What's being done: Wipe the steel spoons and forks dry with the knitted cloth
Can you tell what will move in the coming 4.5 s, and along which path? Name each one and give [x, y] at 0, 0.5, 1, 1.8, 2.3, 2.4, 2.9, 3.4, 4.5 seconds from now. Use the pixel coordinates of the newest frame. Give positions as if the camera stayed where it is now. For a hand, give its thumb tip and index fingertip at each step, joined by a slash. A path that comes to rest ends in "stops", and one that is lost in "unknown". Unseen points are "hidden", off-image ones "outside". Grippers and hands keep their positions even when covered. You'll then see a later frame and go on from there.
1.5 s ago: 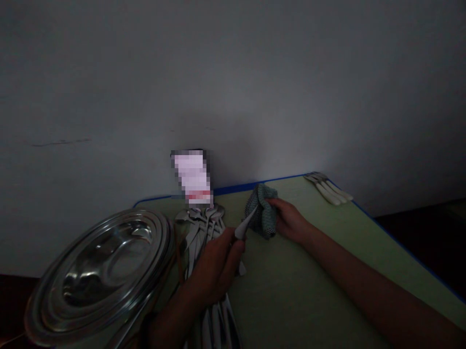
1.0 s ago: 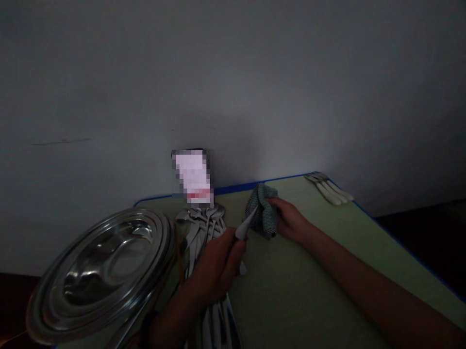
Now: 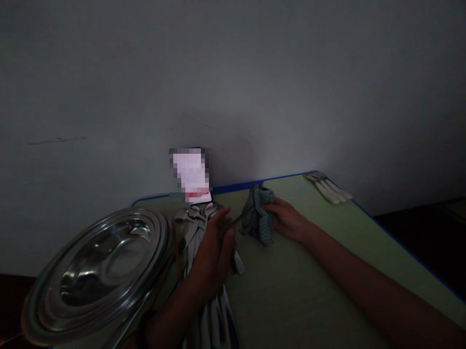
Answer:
grey-green knitted cloth: [258, 213] [260, 213] [263, 214] [264, 216] [268, 222] [268, 222] [270, 224] [271, 222] hidden
long steel spoon: [242, 217] [247, 226] [248, 228] [249, 225] [247, 229] [247, 228] [247, 229] [247, 229] [252, 221]
left hand: [232, 231]/[230, 212] [244, 245]/[253, 235] [242, 246]/[252, 242] [241, 244]/[250, 245] [238, 241]/[247, 245] [239, 241]/[248, 244] [239, 245]/[248, 248] [240, 242]/[247, 240] [253, 251]/[245, 269]
right hand: [261, 208]/[259, 199] [261, 200]/[260, 197] [263, 210]/[261, 197] [262, 200]/[259, 203] [262, 219]/[260, 203] [261, 220]/[260, 204] [258, 212]/[257, 214] [260, 201]/[262, 209] unknown

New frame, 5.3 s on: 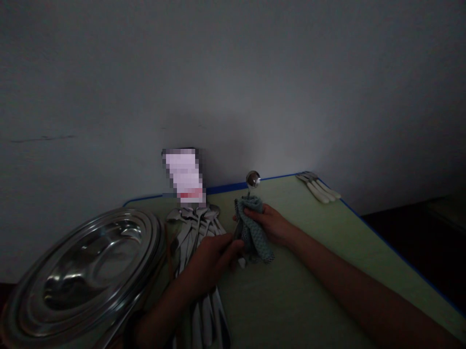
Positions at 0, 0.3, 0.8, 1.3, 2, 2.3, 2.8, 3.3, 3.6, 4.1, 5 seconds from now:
grey-green knitted cloth: [253, 227] [251, 236] [255, 213] [261, 210] [251, 216] [250, 213] [251, 221] [253, 219] [260, 214] [256, 224] [256, 223]
long steel spoon: [242, 218] [241, 215] [243, 226] [237, 214] [238, 234] [235, 231] [227, 224] [230, 226] [239, 232] [227, 225] [228, 226]
left hand: [241, 242]/[237, 262] [238, 238]/[232, 259] [241, 249]/[234, 269] [229, 232]/[237, 239] [239, 247]/[236, 263] [234, 238]/[229, 259] [213, 225]/[211, 248] [214, 228]/[219, 254] [237, 245]/[239, 269] [219, 225]/[216, 250] [222, 227]/[225, 233]
right hand: [244, 211]/[238, 212] [239, 229]/[236, 223] [261, 188]/[243, 193] [267, 186]/[251, 189] [250, 202]/[252, 196] [252, 198]/[251, 197] [250, 211]/[249, 195] [255, 195]/[249, 203] [255, 194]/[251, 199] [250, 216]/[246, 202] [249, 209]/[248, 205]

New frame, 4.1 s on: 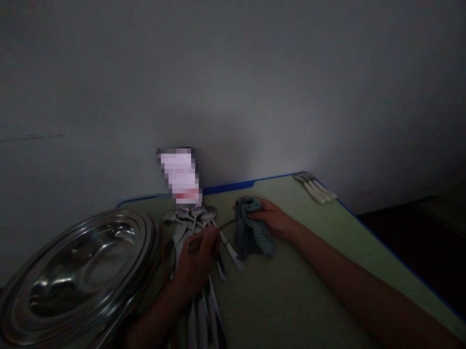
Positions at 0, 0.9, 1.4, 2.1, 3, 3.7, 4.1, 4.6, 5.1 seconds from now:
grey-green knitted cloth: [253, 225] [252, 224] [253, 228] [254, 236] [247, 280] [251, 231] [223, 262] [220, 265] [204, 279]
long steel spoon: [223, 227] [224, 228] [250, 223] [238, 218] [182, 260] [175, 278] [161, 281] [161, 311] [174, 254]
left hand: [215, 227]/[212, 252] [218, 229]/[220, 235] [237, 257]/[249, 240] [235, 249]/[225, 242] [154, 294]/[183, 215] [111, 303]/[135, 228] [105, 318]/[137, 239] unknown

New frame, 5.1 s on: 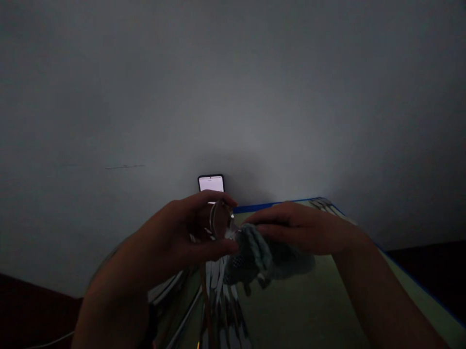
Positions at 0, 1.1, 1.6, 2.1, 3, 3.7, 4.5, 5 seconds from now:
grey-green knitted cloth: [262, 256] [284, 259] [290, 243] [291, 254] [299, 230] [287, 231] [274, 192] [259, 194]
long steel spoon: [246, 239] [273, 246] [257, 232] [269, 237] [256, 195] [211, 187] [241, 198] [249, 213]
left hand: [235, 247]/[233, 211] [248, 264]/[250, 230] [241, 254]/[241, 226] [247, 248]/[249, 223] [232, 190]/[237, 177] [195, 169]/[205, 180] [246, 208]/[247, 217] [255, 216]/[252, 237]
right hand: [256, 235]/[239, 237] [257, 246]/[259, 247] [278, 234]/[261, 226] [265, 238]/[273, 245] [274, 207]/[276, 220] [267, 207]/[267, 216] [285, 170]/[266, 171] [253, 187]/[252, 184]

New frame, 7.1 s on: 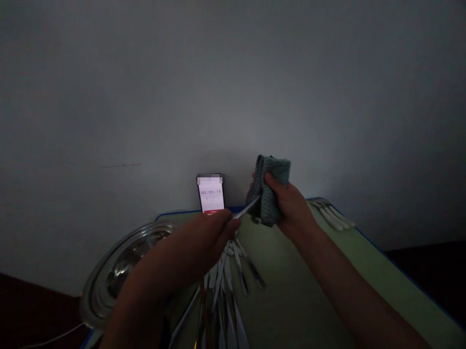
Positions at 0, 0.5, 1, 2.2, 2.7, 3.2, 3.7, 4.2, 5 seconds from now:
grey-green knitted cloth: [269, 189] [256, 196] [271, 220] [274, 195] [261, 198] [264, 194] [269, 187] [263, 201] [267, 203]
long steel spoon: [247, 208] [237, 212] [233, 214] [240, 203] [243, 208] [244, 203] [238, 207] [240, 206] [245, 204]
left hand: [238, 225]/[235, 236] [236, 225]/[234, 230] [220, 216]/[212, 231] [224, 209]/[222, 225] [246, 206]/[246, 222] [240, 210]/[235, 226] [225, 216]/[220, 231] [227, 214]/[222, 229] [234, 213]/[229, 229]
right hand: [266, 173]/[260, 177] [255, 181]/[252, 185] [263, 224]/[252, 217] [261, 188]/[261, 187] [264, 182]/[254, 186] [265, 177]/[260, 181] [284, 164]/[263, 169] [266, 174]/[254, 182] [259, 183]/[261, 188]

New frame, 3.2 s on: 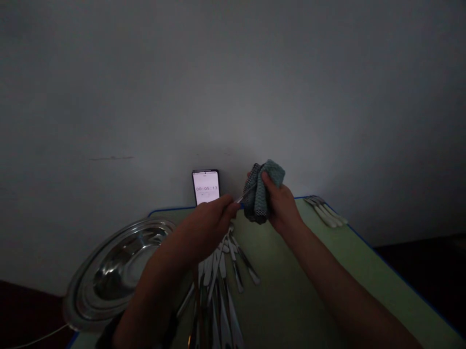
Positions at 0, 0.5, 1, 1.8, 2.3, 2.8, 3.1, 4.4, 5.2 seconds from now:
grey-green knitted cloth: [261, 190] [267, 183] [260, 197] [265, 199] [275, 203] [275, 194] [278, 207] [284, 210] [260, 197]
long steel spoon: [241, 199] [235, 202] [237, 202] [242, 200] [241, 200] [246, 197] [241, 199] [237, 205] [240, 221]
left hand: [237, 206]/[232, 222] [222, 212]/[215, 228] [224, 209]/[218, 225] [231, 208]/[225, 226] [227, 206]/[224, 222] [240, 206]/[233, 222] [222, 205]/[216, 225] unknown
right hand: [263, 173]/[257, 176] [282, 159]/[261, 164] [264, 170]/[251, 178] [257, 178]/[258, 184] [276, 183]/[264, 186] [267, 172]/[264, 173] [262, 197]/[255, 186] [270, 198]/[268, 199] [262, 172]/[254, 175]

